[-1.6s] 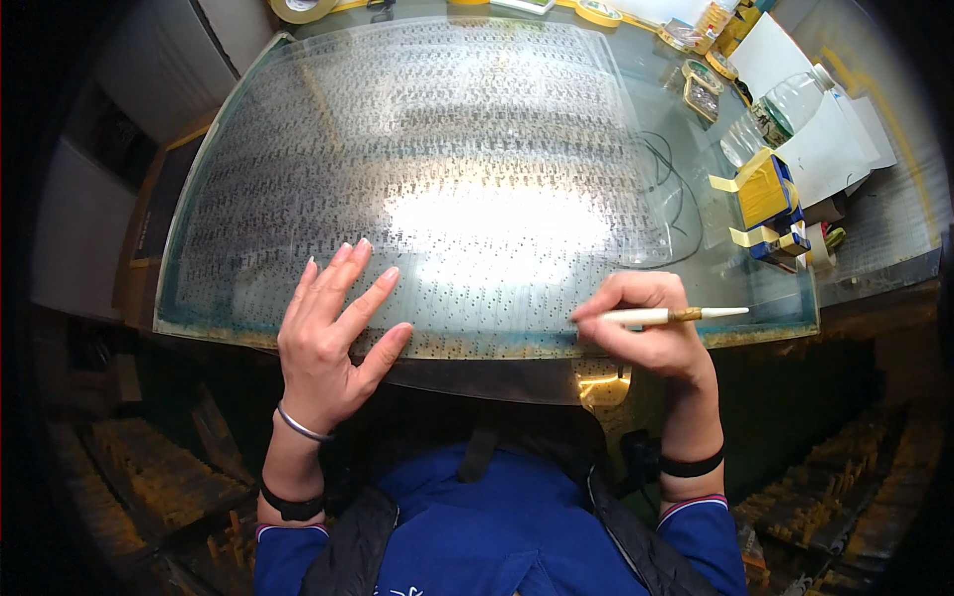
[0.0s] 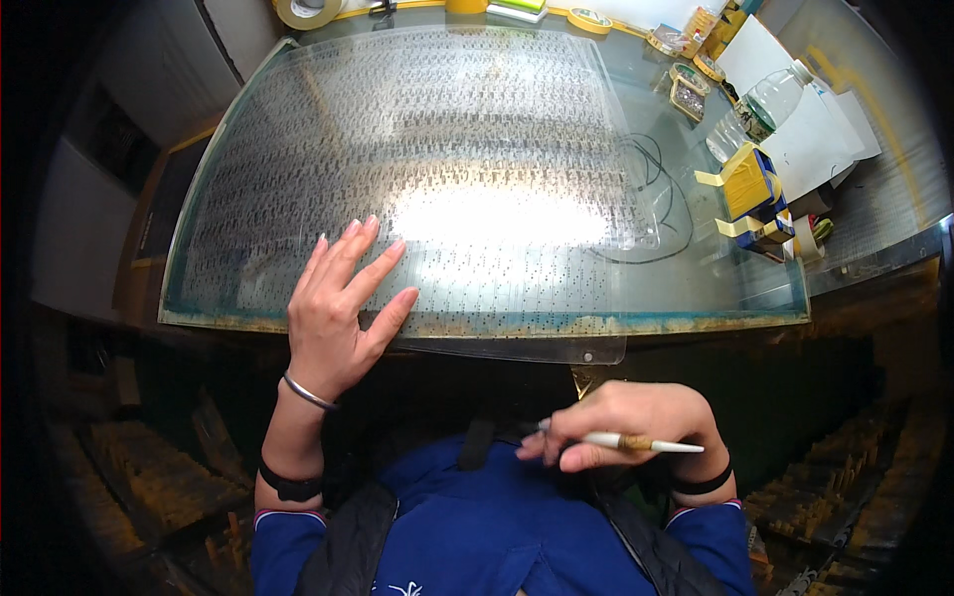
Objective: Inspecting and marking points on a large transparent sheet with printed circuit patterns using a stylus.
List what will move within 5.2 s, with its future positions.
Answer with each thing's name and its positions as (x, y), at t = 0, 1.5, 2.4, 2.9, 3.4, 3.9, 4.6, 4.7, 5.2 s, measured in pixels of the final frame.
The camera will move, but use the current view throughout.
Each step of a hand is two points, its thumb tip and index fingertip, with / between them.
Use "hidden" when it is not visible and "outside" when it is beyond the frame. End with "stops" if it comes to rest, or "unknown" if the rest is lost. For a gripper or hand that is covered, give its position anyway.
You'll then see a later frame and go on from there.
white stylus with tape-wrapped band: (623, 441) (708, 283) (583, 277) (580, 282) (619, 273) (542, 435) (550, 443) (588, 380) (599, 294)
large transparent sheet with printed circuit patterns: hidden (392, 194) (400, 181) (391, 181) (393, 176) (387, 169) stops
right hand: (569, 469)/(556, 457) (675, 255)/(665, 251) (504, 271)/(501, 267) (504, 277)/(499, 273) (554, 211)/(531, 208) (472, 457)/(461, 447) (476, 474)/(465, 453) (507, 383)/(470, 369) (539, 272)/(532, 259)

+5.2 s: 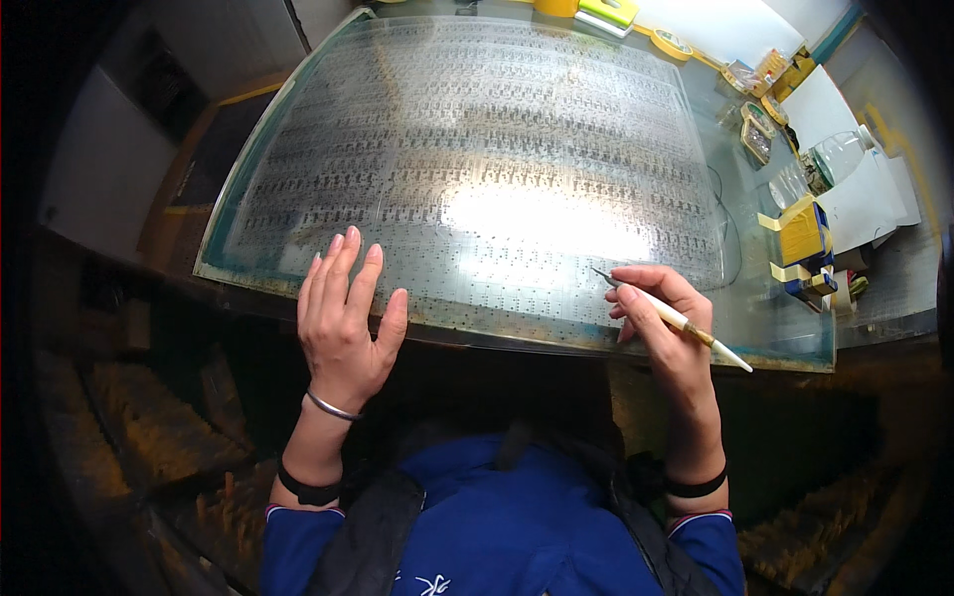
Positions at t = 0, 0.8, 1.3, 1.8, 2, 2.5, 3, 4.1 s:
white stylus with tape-wrapped band: (674, 319) (659, 332) (687, 321) (671, 322) (677, 325) (677, 337) (647, 332) (635, 336)
large transparent sheet with printed circuit patterns: (480, 158) (484, 159) (486, 160) (488, 159) (488, 159) (476, 162) (464, 163) (454, 164)
right hand: (622, 290)/(615, 276) (595, 319)/(588, 310) (628, 301)/(623, 291) (616, 304)/(610, 291) (618, 307)/(611, 294) (615, 334)/(606, 322) (577, 317)/(568, 303) (568, 334)/(562, 328)

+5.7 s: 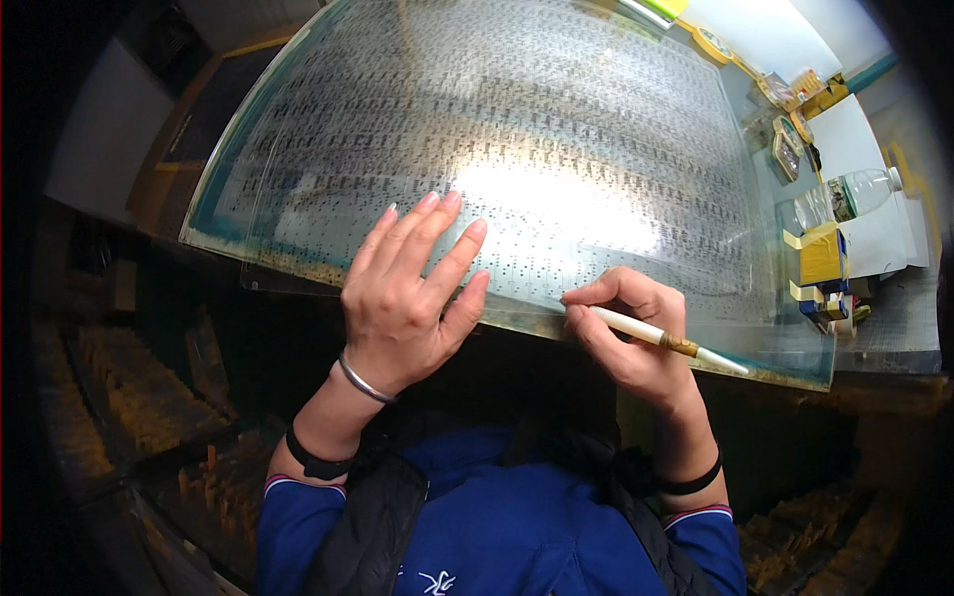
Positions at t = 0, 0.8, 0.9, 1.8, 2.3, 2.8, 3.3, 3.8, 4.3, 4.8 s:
white stylus with tape-wrapped band: (657, 337) (657, 337) (657, 335) (661, 331) (660, 332) (656, 335) (629, 327) (603, 480) (627, 463) (637, 449)
large transparent sheet with printed circuit patterns: (492, 152) (488, 145) (488, 145) (488, 145) (488, 145) (488, 145) (507, 140) (507, 154) stops
right hand: (576, 308)/(574, 300) (574, 312)/(572, 304) (574, 312)/(573, 304) (573, 315)/(572, 306) (573, 317)/(572, 309) (571, 325)/(569, 318) (588, 284)/(595, 230) (532, 500)/(491, 450) (551, 462)/(542, 451) (574, 456)/(560, 447)

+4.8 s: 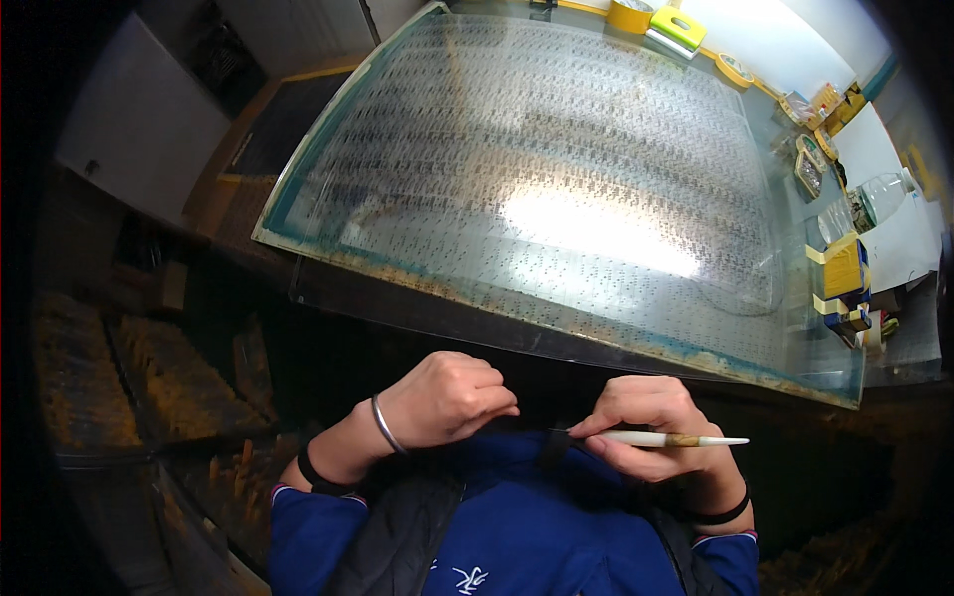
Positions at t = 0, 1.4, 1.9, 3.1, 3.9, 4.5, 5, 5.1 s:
white stylus with tape-wrapped band: (656, 440) (783, 350) (817, 346) (800, 336) stops
large transparent sheet with printed circuit patterns: (537, 179) (570, 186) (533, 179) (597, 159) (595, 132) (586, 146) (583, 165) (582, 166)
left hand: (504, 410)/(501, 404) (462, 352)/(478, 353) (377, 288)/(382, 251) (336, 265)/(341, 229) (312, 266)/(315, 229) (313, 265)/(320, 225) stops
right hand: (597, 443)/(585, 434) (763, 324)/(755, 311) (819, 295)/(794, 274) (778, 296)/(785, 276) (777, 315)/(788, 293) (774, 303)/(783, 289) stops

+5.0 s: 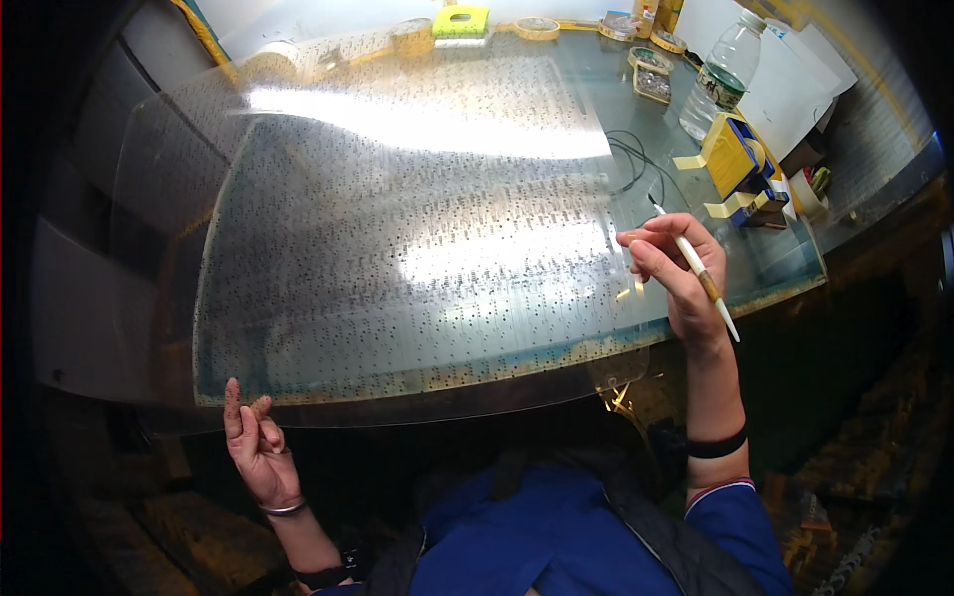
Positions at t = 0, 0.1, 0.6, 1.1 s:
large transparent sheet with printed circuit patterns: (388, 226) (388, 228) (398, 239) (405, 248)

